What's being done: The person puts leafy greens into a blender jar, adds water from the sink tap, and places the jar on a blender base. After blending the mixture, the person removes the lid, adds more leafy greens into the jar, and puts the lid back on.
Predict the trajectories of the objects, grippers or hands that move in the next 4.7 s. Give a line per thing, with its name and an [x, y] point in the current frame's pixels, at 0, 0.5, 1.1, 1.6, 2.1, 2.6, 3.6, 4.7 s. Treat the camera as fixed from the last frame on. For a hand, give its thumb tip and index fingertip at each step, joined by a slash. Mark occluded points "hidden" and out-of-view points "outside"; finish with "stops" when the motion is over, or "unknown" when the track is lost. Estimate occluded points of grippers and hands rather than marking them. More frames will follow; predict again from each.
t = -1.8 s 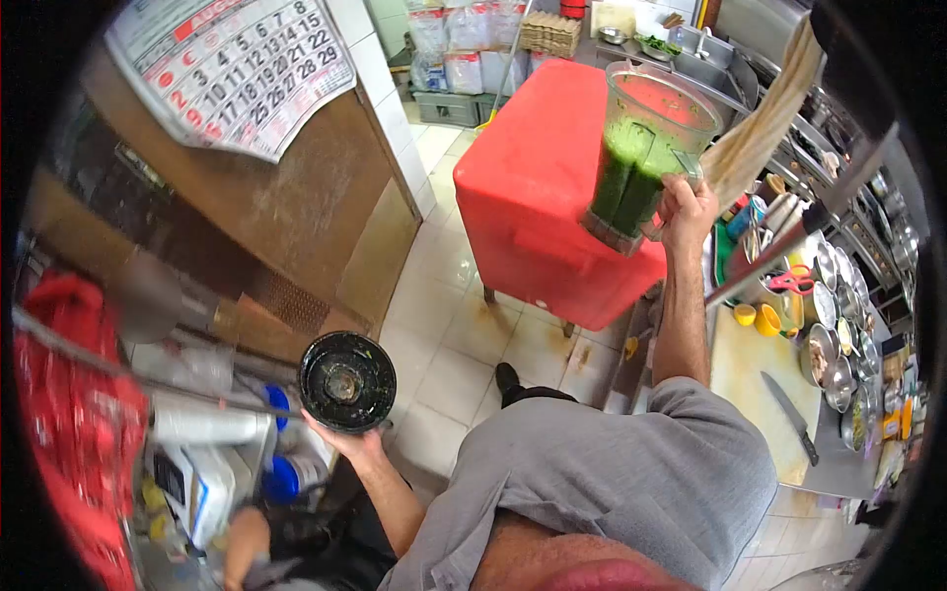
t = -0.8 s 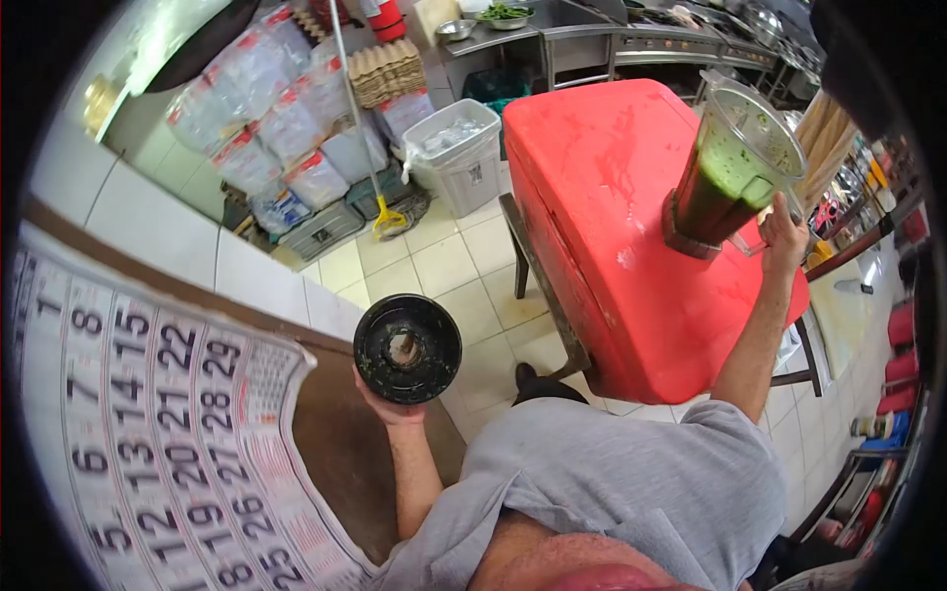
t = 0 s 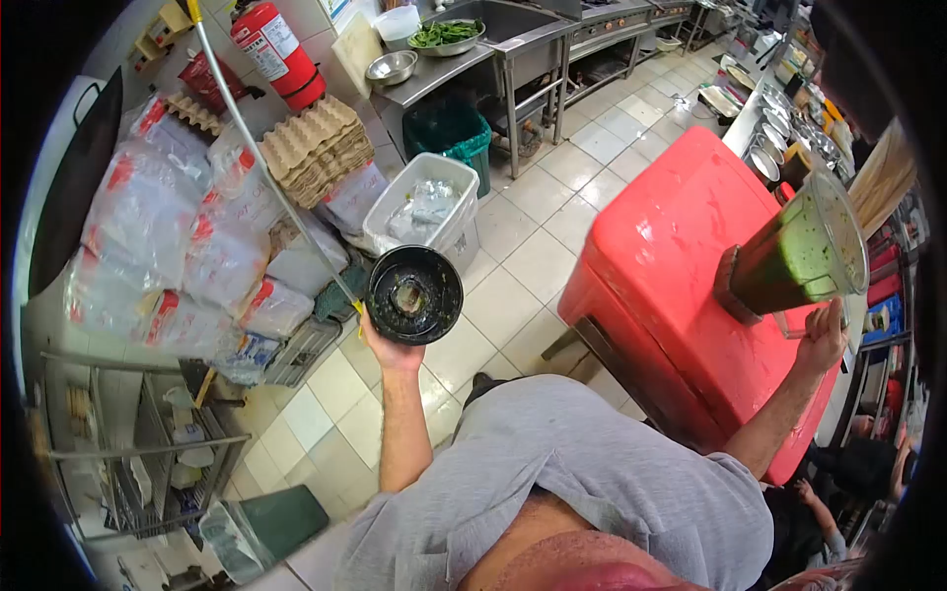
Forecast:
clear blender jar: [793, 254] [725, 122] outside [423, 24] [417, 36] stops
black blender lid: [413, 295] [384, 134] [387, 77] [374, 66] [396, 47] [409, 51] stops
bunch of leafy greens: hidden hidden hidden hidden hidden [455, 40] [439, 3] [411, 19]
left hand: [363, 299]/[388, 273] [351, 135]/[368, 120] [364, 82]/[375, 70] [358, 72]/[361, 65] [392, 47]/[385, 47] [405, 51]/[398, 50] [406, 51]/[398, 47] [400, 57]/[389, 55]
right hand: [838, 296]/[831, 319] [820, 176]/[815, 205] [531, 2]/[537, 6] [450, 20]/[457, 21] [443, 26]/[449, 28] [445, 35]/[442, 22] outside [412, 5]/outside

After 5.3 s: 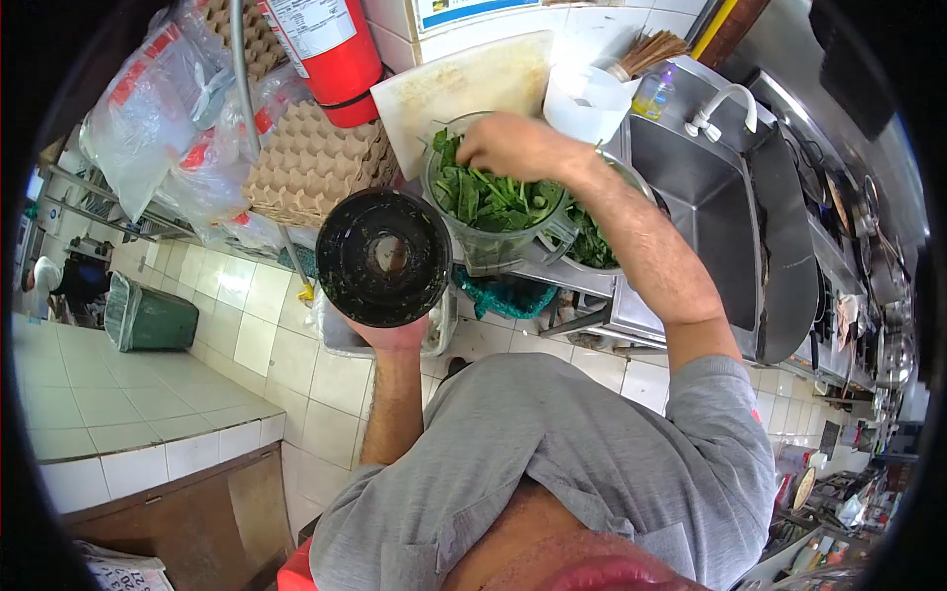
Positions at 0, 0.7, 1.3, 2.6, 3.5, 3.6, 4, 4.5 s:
bunch of leafy greens with thick stalks: hidden [591, 209] [601, 194] [509, 197] [499, 174] [494, 177] [489, 183] [483, 177]
right hand: [476, 154]/[463, 143] [577, 233]/[602, 188] [616, 202]/[624, 167] [524, 188]/[481, 185] [544, 164]/[544, 123] [529, 156]/[520, 130] [525, 169]/[504, 153] [522, 208]/[506, 191]

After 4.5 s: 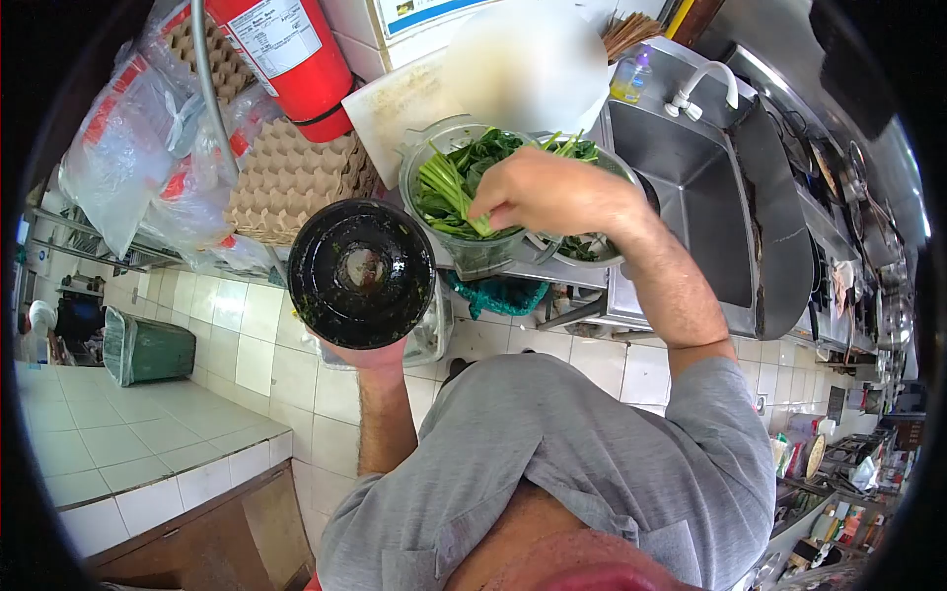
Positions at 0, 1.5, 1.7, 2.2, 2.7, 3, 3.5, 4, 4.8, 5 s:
clear blender jar: [471, 195] [471, 195] [471, 195] [471, 195] [471, 195] [471, 195] [471, 195] [471, 195] [490, 227] [489, 228]
black blender lid: [363, 273] [351, 278] [359, 279] [353, 279] [328, 236] [328, 197] [487, 138] [445, 144] [509, 160] [509, 160]
bunch of leafy greens with thick stalks: [463, 183] [502, 191] stops
left hand: [303, 302]/[329, 245] [293, 315]/[309, 258] [299, 314]/[317, 260] [296, 314]/[316, 262] [280, 275]/[283, 222] [273, 244]/[286, 190] [484, 177]/[465, 69] [457, 178]/[426, 84] [517, 206]/[532, 121] [513, 201]/[528, 117]
right hand: [506, 212]/[489, 197] [563, 163]/[592, 150] [529, 180]/[576, 148] [556, 188]/[575, 158] [606, 192]/[605, 182] [581, 186]/[580, 166] [561, 180]/[566, 144] [524, 146]/[510, 131] [521, 238]/[517, 231] [521, 239]/[517, 235]

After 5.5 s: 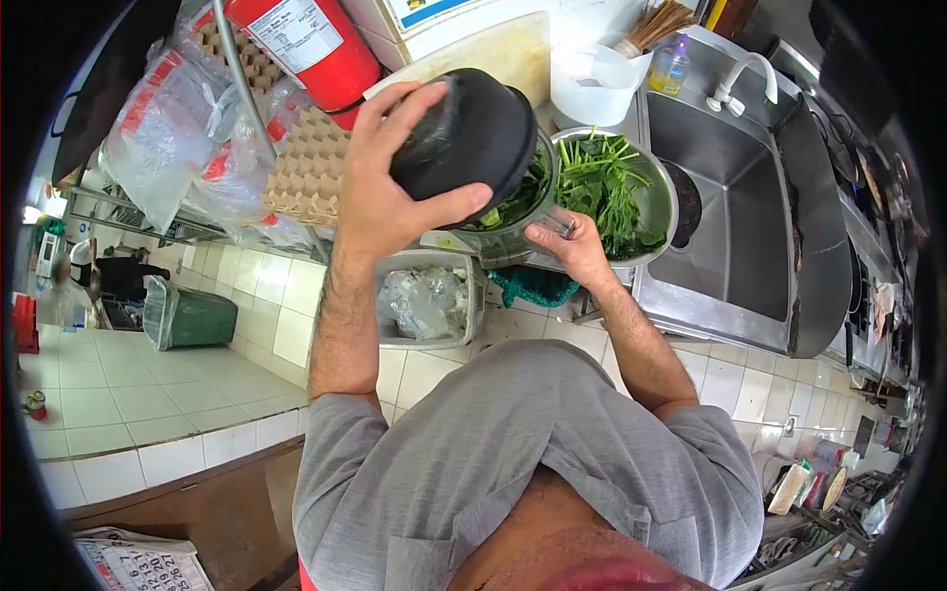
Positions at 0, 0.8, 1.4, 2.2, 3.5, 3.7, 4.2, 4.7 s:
clear blender jar: [499, 210] [505, 216] [510, 222] [473, 282] [205, 531] [212, 542] outside outside
black blender lid: [462, 143] [497, 155] [497, 154] [423, 227] [198, 545] [209, 563] outside outside
left hand: [474, 182]/[436, 87] [509, 197]/[517, 115] [511, 197]/[516, 117] [449, 241]/[392, 156] [144, 538]/[132, 541] [153, 556]/[146, 554] outside outside
right hand: [527, 227]/[523, 216] [528, 229]/[522, 218] [530, 227]/[525, 215] [491, 279]/[529, 284] [195, 502]/[191, 492] [201, 522]/[198, 515] [220, 590]/[216, 585] outside

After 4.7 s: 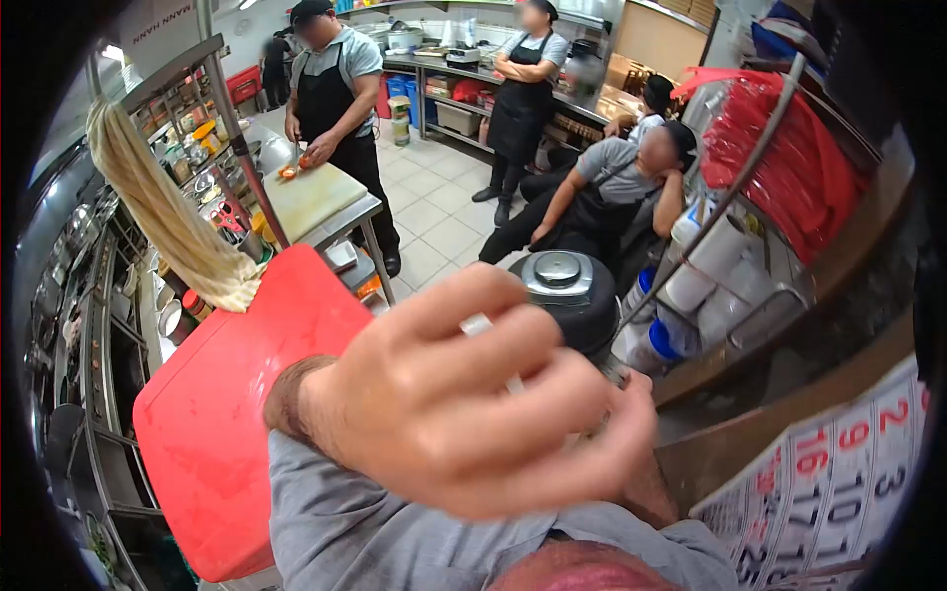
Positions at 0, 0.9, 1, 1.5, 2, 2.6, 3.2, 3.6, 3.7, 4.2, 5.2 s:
clear blender jar: [570, 355] [491, 133] [483, 119] [444, 88] [440, 71] [434, 51] [451, 23] [455, 23] stops
black blender lid: [559, 298] [483, 98] [475, 87] [438, 66] [436, 52] [431, 39] [454, 15] [460, 17] stops
left hand: [568, 389]/[621, 383] [491, 108]/[488, 83] [481, 99]/[479, 76] [441, 70]/[443, 59] [437, 57]/[439, 47] [431, 43]/[435, 34] [456, 13]/[457, 6] [461, 14]/[466, 8] [462, 14]/[467, 9] stops
right hand: [591, 373]/[594, 372] [503, 131]/[504, 134] [493, 118]/[495, 122] [452, 85]/[455, 88] [446, 68]/[450, 72] [438, 50]/[441, 52] [459, 22]/[461, 23] [464, 23]/[466, 23] stops

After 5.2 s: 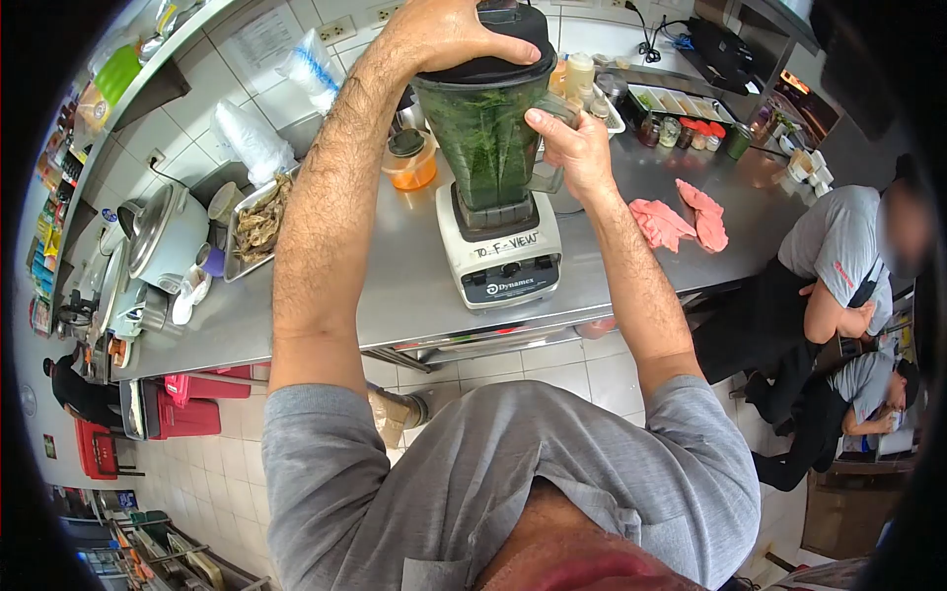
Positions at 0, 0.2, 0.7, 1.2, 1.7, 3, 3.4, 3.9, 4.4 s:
left hand: [529, 52]/outside [528, 53]/outside [538, 56]/[513, 6] [542, 47]/[506, 1] stops

